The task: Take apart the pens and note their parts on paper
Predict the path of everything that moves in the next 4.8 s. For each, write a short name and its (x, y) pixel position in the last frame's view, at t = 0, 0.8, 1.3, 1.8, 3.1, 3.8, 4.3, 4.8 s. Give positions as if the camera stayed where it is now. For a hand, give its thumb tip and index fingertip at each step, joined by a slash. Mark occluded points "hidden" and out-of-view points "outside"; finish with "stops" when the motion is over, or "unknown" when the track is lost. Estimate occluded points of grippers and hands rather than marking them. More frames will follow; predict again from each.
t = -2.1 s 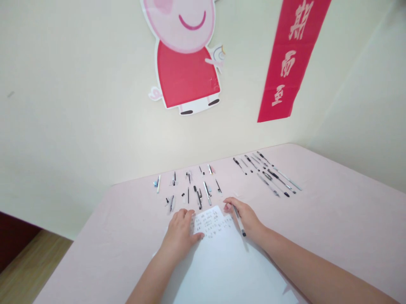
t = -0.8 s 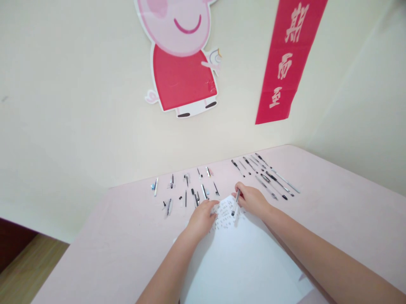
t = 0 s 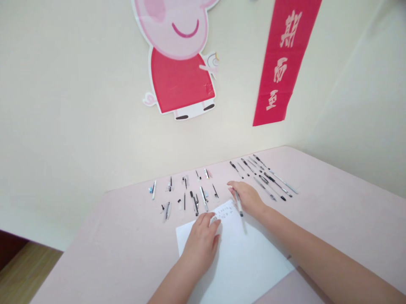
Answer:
white paper sheets with handwriting: (236, 253) (228, 254) stops
clear pen barrel: (239, 202) (229, 210) (229, 207) (229, 209) (229, 208) (251, 198) (238, 204) (236, 200)
small black pen end cap: (242, 215) (239, 203) (237, 199) (236, 202) (235, 200) (254, 207) (237, 216) (236, 212)
left hand: (214, 234)/(221, 221) (214, 242)/(219, 228) stops
right hand: (230, 190)/(227, 188) (219, 218)/(219, 220) (221, 217)/(222, 220) (221, 217)/(221, 221) (222, 218)/(222, 221) (241, 188)/(237, 186) (235, 200)/(232, 193) (232, 193)/(227, 189)

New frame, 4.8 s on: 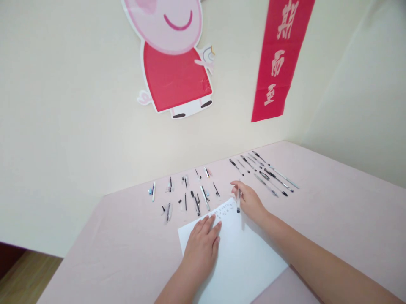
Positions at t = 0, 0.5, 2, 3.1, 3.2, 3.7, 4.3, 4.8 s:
clear pen barrel: (239, 198) (234, 201) (221, 223) (217, 209) (217, 210) (215, 209) (214, 211) (214, 212)
small black pen end cap: (239, 210) (247, 195) (229, 236) (230, 196) stops
left hand: (217, 238)/(223, 224) (217, 238)/(222, 224) (205, 226)/(207, 220) (204, 226)/(207, 224) stops
right hand: (234, 191)/(229, 187) (223, 207)/(222, 210) (207, 222)/(205, 212) (207, 214)/(213, 216) (206, 216)/(212, 216) (209, 208)/(207, 216) (210, 210)/(207, 217) (210, 212)/(207, 219)

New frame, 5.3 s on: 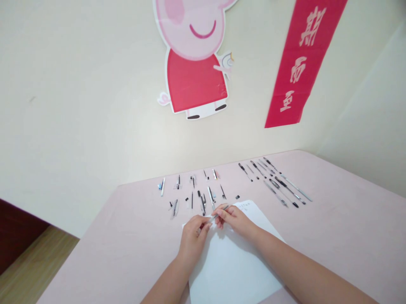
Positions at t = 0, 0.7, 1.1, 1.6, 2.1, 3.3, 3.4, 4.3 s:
white paper sheets with handwriting: (235, 256) (235, 256) (235, 256) (235, 256) (235, 256) (234, 260) (230, 262) (228, 260)
clear pen barrel: (219, 212) (201, 217) (199, 214) hidden hidden hidden hidden hidden
thin grey pen refill: hidden (218, 209) (222, 202) (243, 178) (239, 173) stops
small black pen end cap: (237, 197) hidden hidden hidden hidden (246, 182) stops
left hand: (209, 224)/(212, 224) (204, 218)/(206, 217) (205, 219)/(204, 210) (210, 226)/(215, 227) (211, 226)/(216, 228) (211, 229)/(216, 229) (211, 229)/(217, 230) (209, 229)/(212, 233)
right hand: (217, 211)/(213, 218) (233, 205)/(232, 204) (238, 200)/(236, 202) (250, 183)/(252, 187) (245, 179)/(248, 181) (234, 213)/(237, 212) (231, 214)/(235, 213) (231, 197)/(231, 198)

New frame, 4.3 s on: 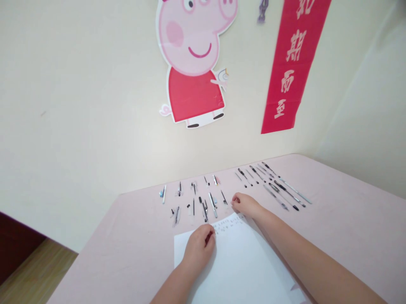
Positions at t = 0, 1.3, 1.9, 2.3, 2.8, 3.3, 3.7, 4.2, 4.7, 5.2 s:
clear pen barrel: hidden hidden hidden (203, 225) (204, 222) (201, 221) (200, 219) (199, 217) (194, 214) (195, 214)
black ink pen refill: (223, 197) (225, 198) (226, 197) (226, 195) (224, 194) (223, 193) (227, 197) (229, 193) (217, 215) (217, 216)
left hand: (212, 235)/(215, 238) (212, 235)/(214, 238) (211, 234)/(214, 237) (205, 225)/(208, 222) (210, 224)/(211, 220) (205, 218)/(208, 221) (203, 218)/(207, 220) (196, 216)/(200, 214) (191, 217)/(194, 213) (192, 216)/(195, 213)
right hand: (233, 202)/(233, 203) (231, 207)/(233, 204) (235, 208)/(233, 201) (238, 208)/(233, 200) (223, 208)/(219, 203) (219, 209)/(217, 209) (239, 207)/(237, 206) (239, 204)/(238, 204) (237, 220)/(235, 223) (237, 221)/(235, 223)

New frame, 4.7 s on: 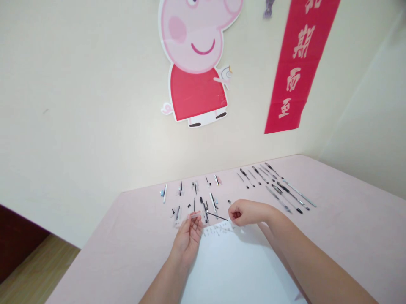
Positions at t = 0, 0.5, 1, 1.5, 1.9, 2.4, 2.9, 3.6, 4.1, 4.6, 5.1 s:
black ink pen refill: (218, 216) (218, 218) (210, 218) (201, 220) hidden hidden hidden hidden hidden hidden hidden
small black pen end cap: (229, 201) (229, 201) (229, 201) (229, 201) (229, 201) (229, 201) (230, 200) (226, 202) (224, 201) (219, 201) (215, 206)
left hand: (191, 217)/(194, 214) (192, 217)/(195, 214) (198, 217)/(199, 215) (202, 219)/(204, 218) (203, 219)/(205, 219) (203, 220)/(206, 219) (203, 220)/(206, 220) (202, 220)/(206, 220) (201, 218)/(204, 218) (203, 211)/(204, 209) (202, 213)/(201, 210)
right hand: (238, 222)/(236, 225) (239, 223)/(237, 226) (229, 222)/(224, 221) (219, 225)/(217, 219) (217, 228)/(217, 220) (228, 197)/(229, 201) (230, 200)/(230, 201) (227, 203)/(226, 204) (226, 203)/(222, 203) (218, 202)/(217, 203) (215, 207)/(214, 206)

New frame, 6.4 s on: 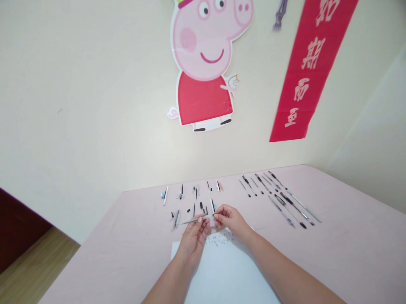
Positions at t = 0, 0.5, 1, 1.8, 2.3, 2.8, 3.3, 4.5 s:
right hand: (213, 216)/(216, 216) (214, 216)/(216, 218) (214, 215)/(217, 220) (214, 213)/(218, 224) (213, 219)/(215, 219) (212, 218)/(213, 216) (213, 217)/(215, 217) (217, 210)/(218, 224)

